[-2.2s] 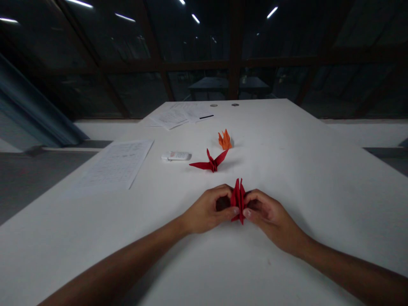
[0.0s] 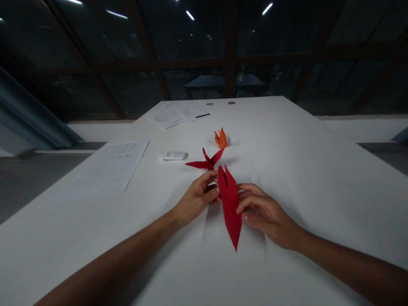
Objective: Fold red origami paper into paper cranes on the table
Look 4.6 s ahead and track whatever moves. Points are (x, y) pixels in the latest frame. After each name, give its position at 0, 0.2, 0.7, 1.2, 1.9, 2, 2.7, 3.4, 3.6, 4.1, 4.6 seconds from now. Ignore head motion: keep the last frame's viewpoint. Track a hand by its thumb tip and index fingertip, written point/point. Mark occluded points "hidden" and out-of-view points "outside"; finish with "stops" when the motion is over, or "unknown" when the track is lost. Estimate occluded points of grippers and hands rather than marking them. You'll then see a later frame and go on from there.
red origami paper sheet: (230, 204) (233, 206) (234, 217) (246, 202) (238, 202) (236, 213) (234, 206) (234, 207) (235, 213) stops
left hand: (225, 189)/(225, 178) (225, 190)/(226, 177) (228, 197)/(231, 173) (233, 196)/(234, 205) (236, 203)/(236, 189) (235, 200)/(236, 196) (230, 193)/(230, 195) (236, 210)/(237, 181) (234, 209)/(235, 181) (231, 207)/(234, 187) (230, 207)/(233, 182)
right hand: (243, 214)/(239, 217) (241, 208)/(236, 207) (241, 207)/(241, 207) (253, 191)/(254, 192) (250, 187)/(251, 191) (245, 190)/(246, 196) (238, 202)/(239, 198) (240, 202)/(233, 198) (243, 196)/(239, 204) (242, 210)/(236, 202) (242, 201)/(241, 195)

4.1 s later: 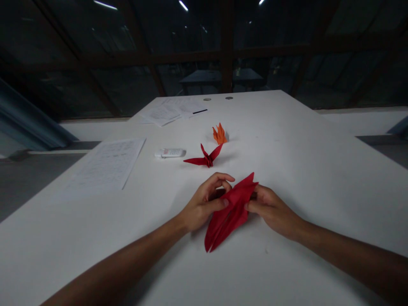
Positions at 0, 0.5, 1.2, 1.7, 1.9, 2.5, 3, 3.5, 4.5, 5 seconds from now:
red origami paper sheet: (232, 210) (232, 209) (236, 209) (235, 202) (234, 200) (235, 199) (240, 200) (236, 203) (237, 187) (244, 180)
left hand: (231, 203)/(234, 183) (231, 204)/(233, 179) (232, 198)/(234, 185) (230, 194)/(229, 181) (229, 192)/(228, 179) (228, 190)/(226, 176) (234, 198)/(233, 181) (234, 199)/(233, 194) (222, 185)/(219, 190) (215, 186)/(215, 185)
right hand: (242, 207)/(237, 198) (243, 197)/(241, 191) (242, 202)/(239, 195) (242, 204)/(238, 188) (243, 203)/(240, 191) (243, 194)/(245, 188) (239, 199)/(252, 198) (241, 202)/(245, 200) (250, 188)/(252, 193) (265, 171)/(267, 168)

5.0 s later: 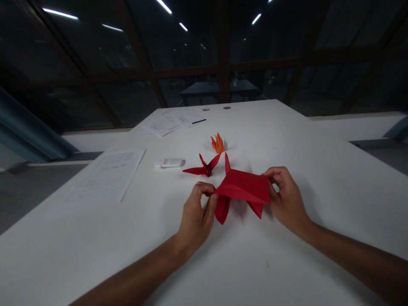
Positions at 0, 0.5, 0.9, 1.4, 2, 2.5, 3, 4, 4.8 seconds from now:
red origami paper sheet: (242, 189) (239, 188) (235, 187) (238, 200) (243, 181) (242, 185) (244, 187) (238, 197) (240, 194)
left hand: (214, 195)/(214, 194) (210, 192)/(222, 182) (226, 196)/(218, 177) (221, 201)/(228, 191) (232, 212)/(215, 167) (233, 209)/(212, 170) (222, 195)/(216, 183) (216, 185)/(213, 189) (217, 187)/(213, 177)
right hand: (263, 179)/(265, 176) (266, 183)/(251, 183) (253, 193)/(251, 182) (256, 191)/(250, 183) (250, 190)/(251, 185) (252, 188)/(251, 188) (253, 187)/(251, 183) (257, 198)/(257, 161) (256, 195)/(254, 195)

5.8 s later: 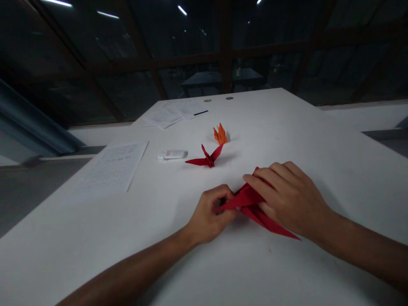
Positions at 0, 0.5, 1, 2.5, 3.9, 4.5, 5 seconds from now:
red origami paper sheet: (251, 201) (250, 187) (250, 179) (246, 183) (262, 192) (246, 176) (245, 164)
left hand: (242, 207)/(231, 212) (251, 204)/(231, 188) (232, 189)/(225, 173) (223, 184)/(223, 187) (218, 163)/(218, 154) (219, 172)/(207, 153) (221, 183)/(220, 164)
right hand: (257, 191)/(248, 180) (265, 179)/(265, 178) (265, 177)/(272, 191) (256, 183)/(265, 197) (282, 162)/(269, 158) (266, 168)/(258, 158) (277, 181)/(261, 164)

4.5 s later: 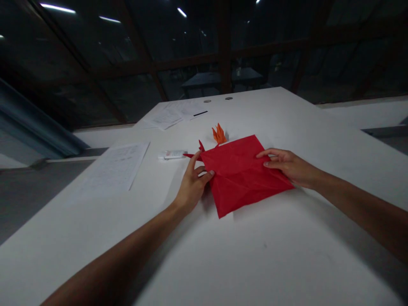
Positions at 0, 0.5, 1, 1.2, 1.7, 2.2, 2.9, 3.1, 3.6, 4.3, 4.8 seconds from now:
red origami paper sheet: (242, 173) (241, 163) (236, 160) (235, 162) (237, 174) (230, 176) (233, 179) (231, 179) (230, 178) (237, 183) (236, 183)
left hand: (216, 170)/(205, 152) (218, 181)/(217, 162) (216, 170)/(218, 169) (217, 173)/(214, 169) (230, 198)/(235, 179) (237, 204)/(237, 190) (240, 215)/(248, 196) (239, 212)/(245, 198) (238, 208)/(245, 198) (229, 200)/(235, 184) (229, 197)/(230, 185)
right hand: (261, 166)/(254, 156) (271, 178)/(257, 162) (263, 162)/(260, 168) (262, 163)/(260, 168) (258, 174)/(256, 158) (260, 185)/(242, 168) (252, 180)/(248, 170) (249, 187)/(244, 188) (251, 193)/(242, 193) (254, 188)/(245, 186) (257, 193)/(242, 180)

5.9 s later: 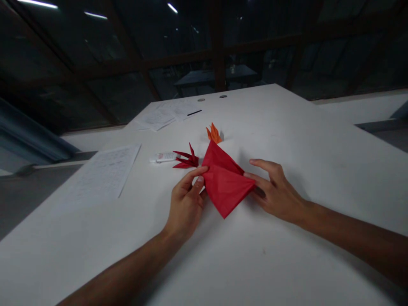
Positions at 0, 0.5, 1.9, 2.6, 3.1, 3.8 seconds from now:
red origami paper sheet: (224, 179) (227, 179) (238, 183) (235, 184) (237, 194) (236, 197)
left hand: (207, 176)/(207, 169) (217, 196)/(220, 176) (225, 193)/(220, 185) (236, 208)/(233, 195) (237, 206)/(236, 196) (219, 199)/(222, 180)
right hand: (254, 186)/(244, 175) (249, 194)/(241, 196) (245, 191)/(241, 171) (238, 196)/(232, 195) (240, 194)/(238, 196) (251, 191)/(250, 188)

